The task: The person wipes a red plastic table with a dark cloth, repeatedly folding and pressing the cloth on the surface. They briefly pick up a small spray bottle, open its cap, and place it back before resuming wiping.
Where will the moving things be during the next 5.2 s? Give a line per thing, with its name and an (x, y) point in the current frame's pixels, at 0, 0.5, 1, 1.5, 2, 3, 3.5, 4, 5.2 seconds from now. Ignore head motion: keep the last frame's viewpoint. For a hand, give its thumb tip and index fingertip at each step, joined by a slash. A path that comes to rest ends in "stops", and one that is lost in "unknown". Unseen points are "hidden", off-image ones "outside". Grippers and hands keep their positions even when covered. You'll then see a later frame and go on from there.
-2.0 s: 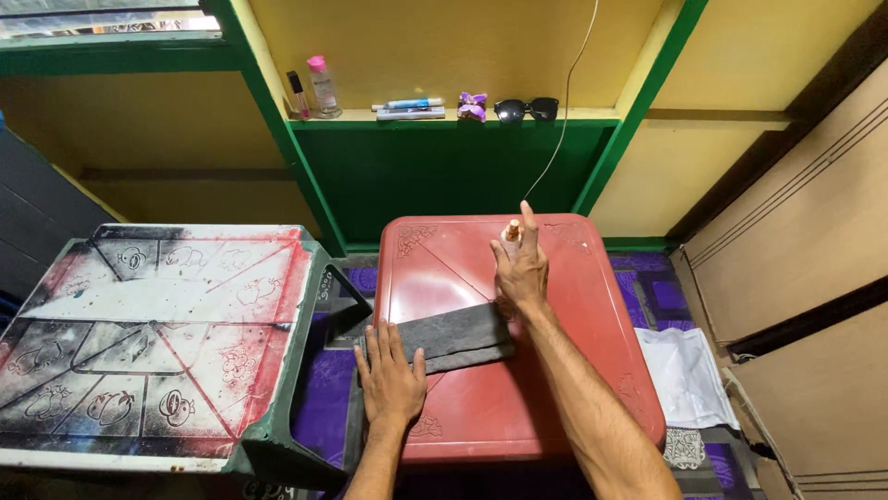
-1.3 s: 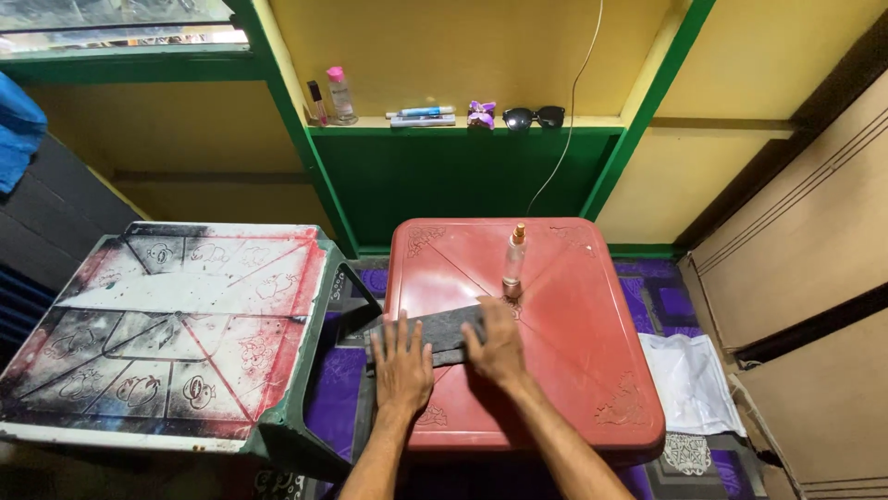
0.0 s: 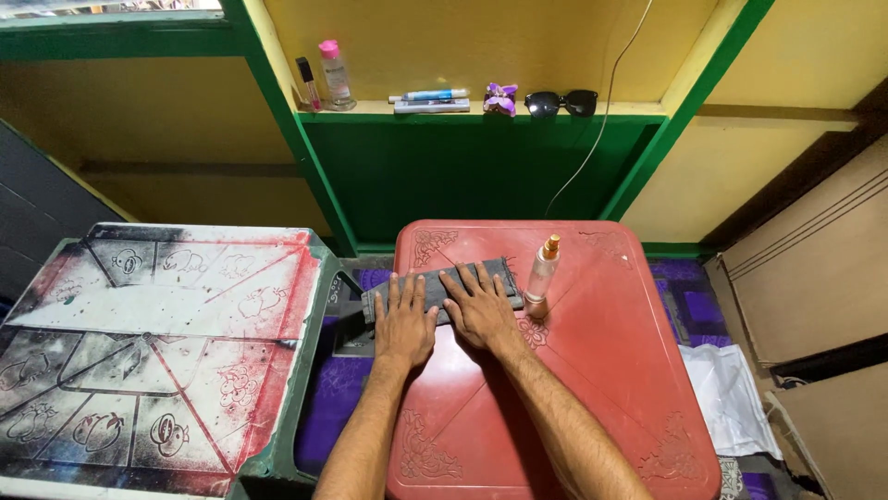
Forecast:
folded dark gray cloth: (441, 294) (442, 318) (449, 382) (451, 396) (452, 389) stops
left hand: (437, 309)/(422, 279) (439, 341)/(423, 308) (447, 405)/(428, 366) stops
right hand: (445, 303)/(440, 276) (447, 334)/(441, 303) (454, 402)/(448, 366) (456, 413)/(452, 372) (458, 407)/(454, 366) stops

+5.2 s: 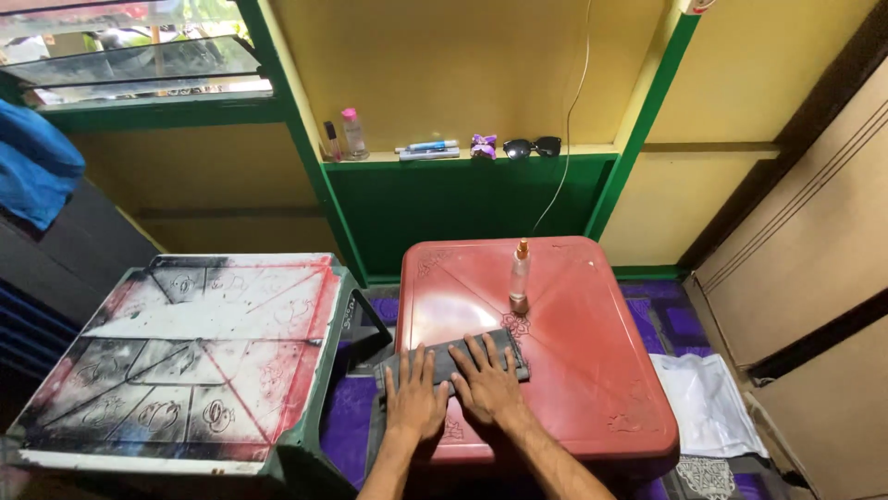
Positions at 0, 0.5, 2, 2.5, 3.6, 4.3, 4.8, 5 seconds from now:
folded dark gray cloth: (451, 362) (438, 314) (450, 355) (449, 325) (447, 295) (455, 369) (454, 337) (449, 311)
left hand: (446, 383)/(430, 351) (435, 334)/(421, 308) (447, 372)/(436, 343) (444, 336)/(435, 310) (443, 307)/(436, 283) (449, 378)/(440, 347) (450, 348)/(441, 321) (446, 322)/(437, 297)
right hand: (454, 377)/(452, 346) (440, 326)/(436, 302) (455, 359)/(455, 328) (451, 328)/(448, 305) (449, 297)/(449, 276) (460, 370)/(459, 339) (456, 338)/(454, 314) (451, 312)/(449, 289)

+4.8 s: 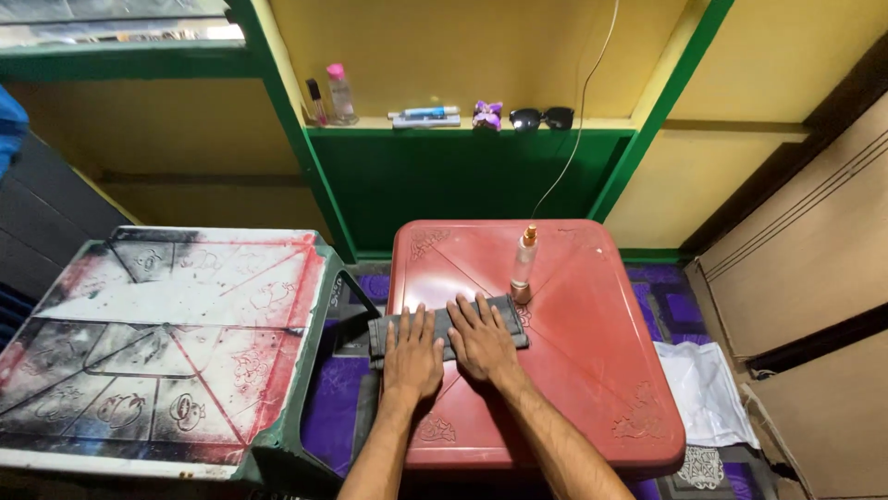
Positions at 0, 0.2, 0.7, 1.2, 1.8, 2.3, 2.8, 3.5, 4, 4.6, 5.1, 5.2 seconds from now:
folded dark gray cloth: (447, 331) (443, 302) (441, 271) (445, 284) (452, 362) (451, 348) (447, 289) (448, 276) (454, 339) (456, 364) (451, 306) (451, 296)
left hand: (443, 342)/(433, 312) (438, 314)/(429, 285) (436, 281)/(428, 254) (440, 295)/(431, 267) (445, 373)/(434, 339) (443, 354)/(429, 322) (441, 297)/(428, 269) (441, 285)/(431, 259) (443, 346)/(433, 317) (448, 374)/(434, 340) (444, 318)/(431, 287) (443, 307)/(430, 276)
right hand: (449, 332)/(448, 305) (444, 304)/(443, 278) (444, 270)/(443, 249) (446, 286)/(446, 263) (455, 364)/(454, 331) (456, 348)/(454, 319) (450, 286)/(447, 262) (451, 275)/(449, 253) (458, 339)/(456, 308) (458, 368)/(459, 333) (452, 307)/(452, 277) (451, 296)/(451, 268)

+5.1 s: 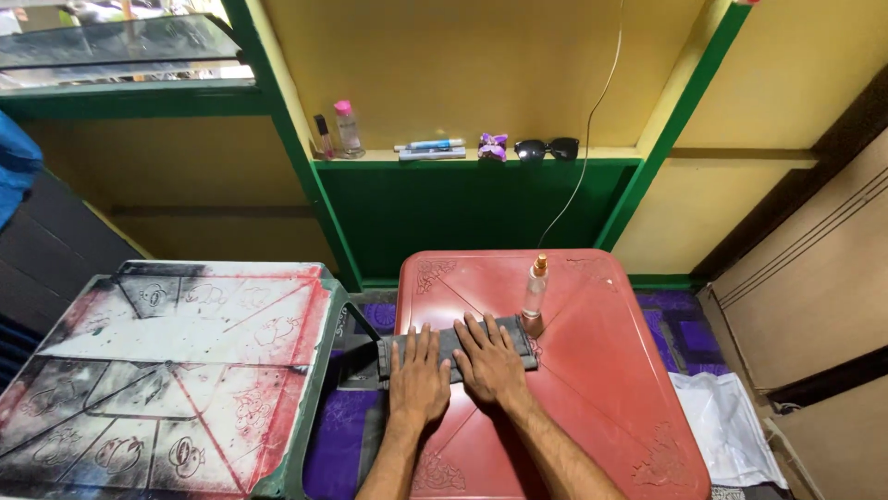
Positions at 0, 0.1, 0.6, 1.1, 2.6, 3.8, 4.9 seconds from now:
folded dark gray cloth: (455, 350) (455, 339) (452, 326) (459, 377) (457, 333) (470, 405) (462, 349)
left hand: (448, 362)/(435, 330) (447, 351)/(435, 319) (447, 338)/(436, 308) (451, 388)/(438, 355) (453, 345)/(438, 313) (465, 416)/(447, 380) (456, 356)/(445, 326)
right hand: (456, 353)/(456, 321) (456, 341)/(456, 311) (452, 326)/(453, 300) (459, 379)/(460, 346) (455, 335)/(455, 307) (471, 410)/(470, 372) (461, 349)/(462, 322)

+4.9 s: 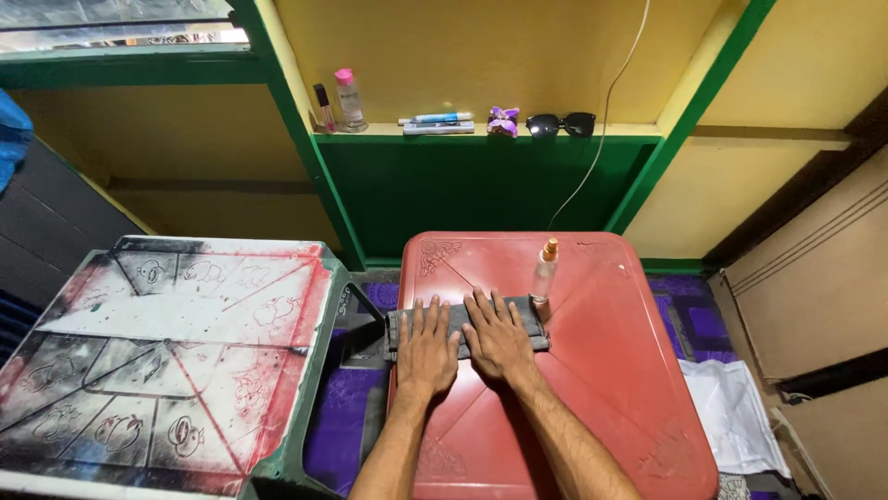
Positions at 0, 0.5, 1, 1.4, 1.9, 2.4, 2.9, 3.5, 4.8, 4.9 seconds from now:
folded dark gray cloth: (465, 328) (462, 300) (471, 350) (474, 401) (474, 390) (466, 323) (464, 307) (474, 369) (468, 343) (465, 329)
left hand: (458, 334)/(447, 305) (457, 305)/(448, 276) (464, 357)/(452, 325) (465, 407)/(454, 368) (464, 393)/(453, 357) (459, 329)/(448, 297) (460, 311)/(448, 283) (466, 376)/(452, 341) (461, 348)/(449, 317) (459, 336)/(446, 305)
right hand: (463, 328)/(465, 300) (463, 297)/(465, 271) (471, 349)/(473, 315) (476, 403)/(479, 365) (476, 392)/(475, 356) (465, 325)/(464, 296) (464, 305)/(463, 278) (473, 369)/(473, 335) (466, 343)/(465, 314) (464, 331)/(464, 302)

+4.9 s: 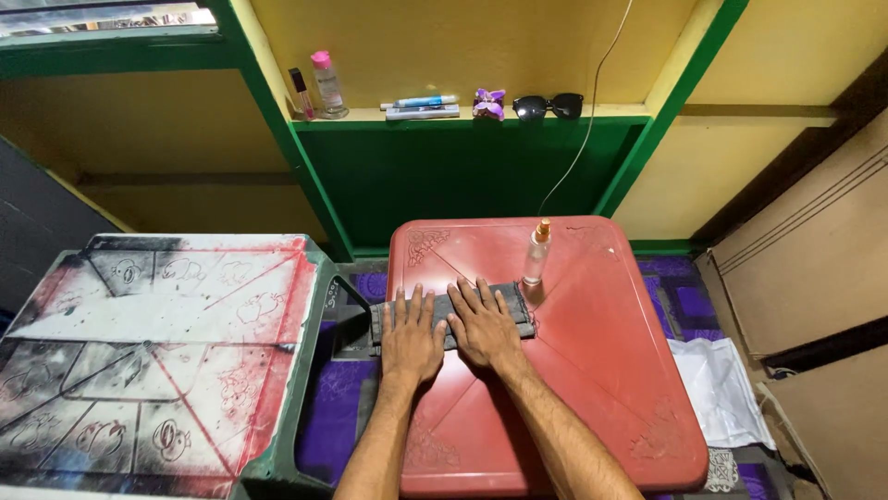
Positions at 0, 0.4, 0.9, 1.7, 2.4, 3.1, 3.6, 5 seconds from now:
folded dark gray cloth: (451, 317) (449, 296) (456, 337) (465, 409) (455, 331) (453, 305) (460, 362) (452, 315)
left hand: (445, 324)/(432, 293) (444, 302)/(432, 273) (450, 345)/(435, 314) (455, 414)/(438, 374) (445, 337)/(434, 307) (445, 311)/(434, 281) (454, 370)/(439, 337) (443, 323)/(432, 293)
right hand: (450, 319)/(449, 290) (447, 295)/(448, 268) (453, 339)/(453, 308) (465, 410)/(469, 368) (454, 330)/(454, 302) (453, 304)/(454, 275) (459, 364)/(461, 331) (451, 316)/(449, 288)

